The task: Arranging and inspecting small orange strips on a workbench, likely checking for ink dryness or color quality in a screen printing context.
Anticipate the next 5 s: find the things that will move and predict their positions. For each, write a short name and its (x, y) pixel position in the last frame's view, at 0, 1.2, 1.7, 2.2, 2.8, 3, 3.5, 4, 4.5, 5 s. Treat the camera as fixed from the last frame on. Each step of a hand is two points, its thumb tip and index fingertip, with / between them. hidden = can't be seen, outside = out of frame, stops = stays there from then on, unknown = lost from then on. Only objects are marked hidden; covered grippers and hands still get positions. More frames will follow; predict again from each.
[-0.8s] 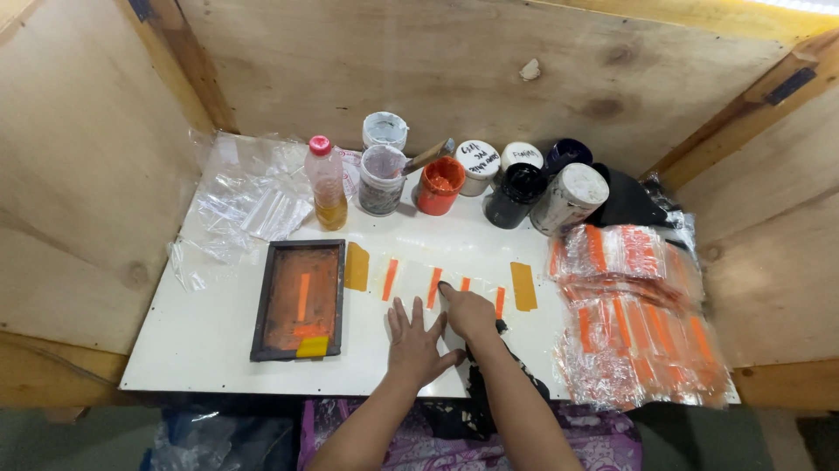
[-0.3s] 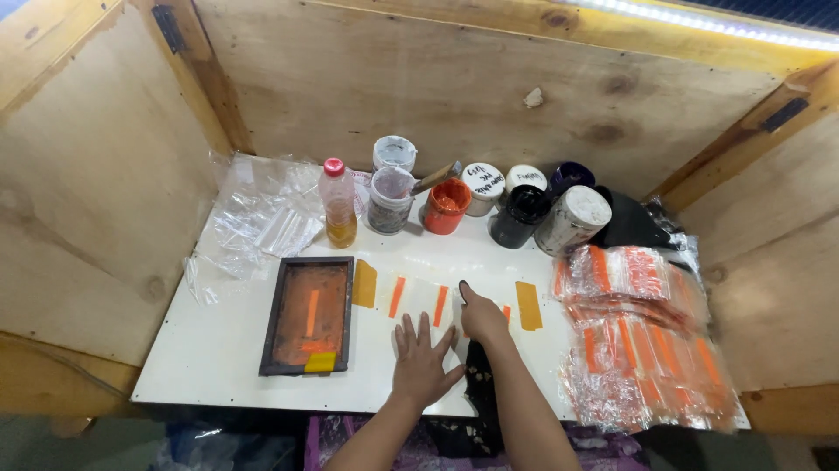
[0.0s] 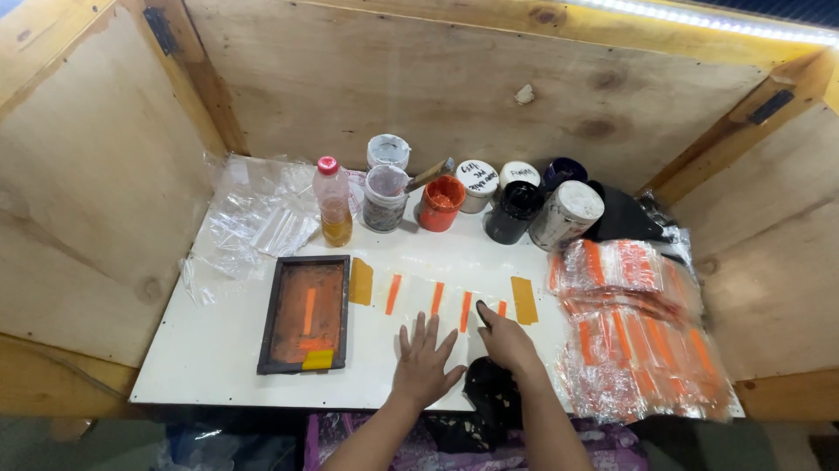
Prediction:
black floral-patterned cloth: (490, 390) (491, 406) (498, 387) (499, 407) (499, 400) (498, 394) (491, 391) (459, 382) (443, 378) (436, 369)
left hand: (464, 368)/(455, 332) (487, 370)/(475, 333) (492, 369)/(480, 325) (499, 368)/(481, 331) (495, 370)/(481, 333) (493, 370)/(480, 334) (469, 362)/(453, 322) (439, 356)/(424, 320) (425, 350)/(403, 319) (425, 354)/(403, 319)
right hand: (482, 328)/(480, 304) (467, 327)/(459, 309) (487, 296)/(483, 278) (491, 341)/(472, 327) (491, 320)/(473, 304) (492, 309)/(476, 294) (470, 318)/(460, 297) (423, 321)/(416, 302) (400, 325)/(385, 313) (395, 307)/(382, 289)

